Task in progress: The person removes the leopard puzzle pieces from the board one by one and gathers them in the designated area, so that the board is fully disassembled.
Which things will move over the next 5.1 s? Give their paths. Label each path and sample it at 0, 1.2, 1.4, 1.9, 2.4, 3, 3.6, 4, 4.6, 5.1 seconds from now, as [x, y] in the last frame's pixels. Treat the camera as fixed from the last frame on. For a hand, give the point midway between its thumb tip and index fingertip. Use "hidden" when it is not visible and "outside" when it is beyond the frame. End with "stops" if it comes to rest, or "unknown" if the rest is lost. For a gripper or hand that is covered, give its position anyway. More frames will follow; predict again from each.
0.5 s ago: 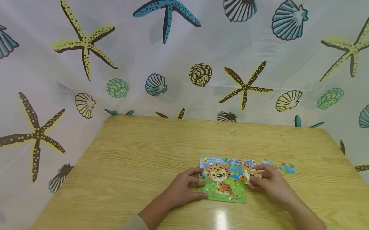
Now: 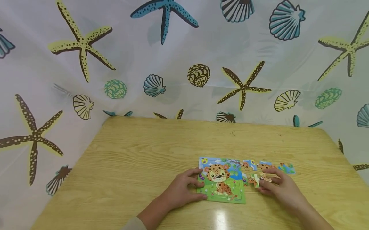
leopard face puzzle piece: [261, 180] [271, 178] stops
blue and green puzzle piece: [234, 177] [234, 177] [234, 177] [234, 177] [234, 177] [233, 177] [235, 177] [235, 178] [248, 174] [264, 169]
right hand: [243, 170] [253, 170] [253, 169] [252, 165] [229, 166] [218, 174] [221, 172] [223, 169] [235, 163] [252, 162]

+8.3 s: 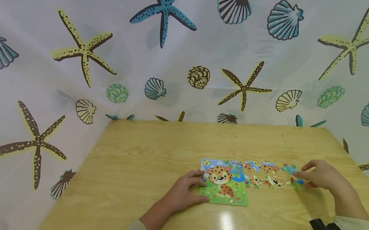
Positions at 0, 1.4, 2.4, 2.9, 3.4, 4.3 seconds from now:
right hand: [275, 167] [233, 175] [203, 174] [197, 180] stops

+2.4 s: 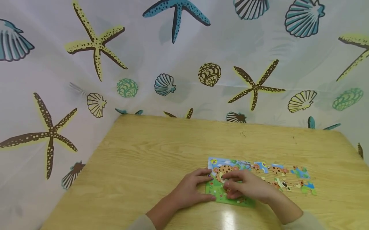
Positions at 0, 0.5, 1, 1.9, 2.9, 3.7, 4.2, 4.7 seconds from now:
green grass corner puzzle piece: [216, 191] [216, 191] [215, 189] [215, 188] [223, 190] [250, 195] [264, 199] [264, 199]
right hand: [210, 173] [204, 178] [203, 179] [204, 176] [215, 176] [237, 182] [249, 186] [245, 188]

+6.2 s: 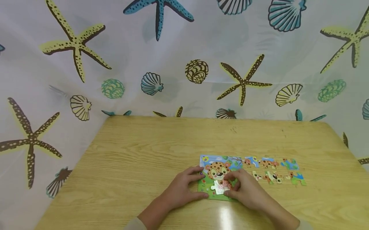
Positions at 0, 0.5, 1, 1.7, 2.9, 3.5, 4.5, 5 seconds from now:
leopard body puzzle piece: [221, 187] [223, 186] [230, 191] [258, 195] [281, 196] [283, 198] [287, 198] [287, 198]
right hand: [211, 179] [212, 178] [219, 179] [243, 186] [263, 183] [262, 185] [225, 179] [216, 179]

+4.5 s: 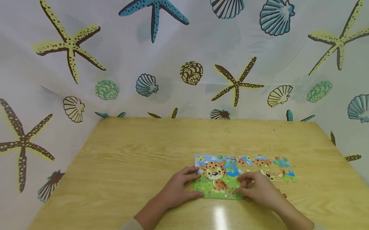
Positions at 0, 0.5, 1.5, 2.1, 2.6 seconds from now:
leopard tail corner puzzle piece: [231, 188] [230, 187] [220, 184] [227, 183] hidden
right hand: [220, 178] [212, 179] [204, 175] [211, 170] unknown

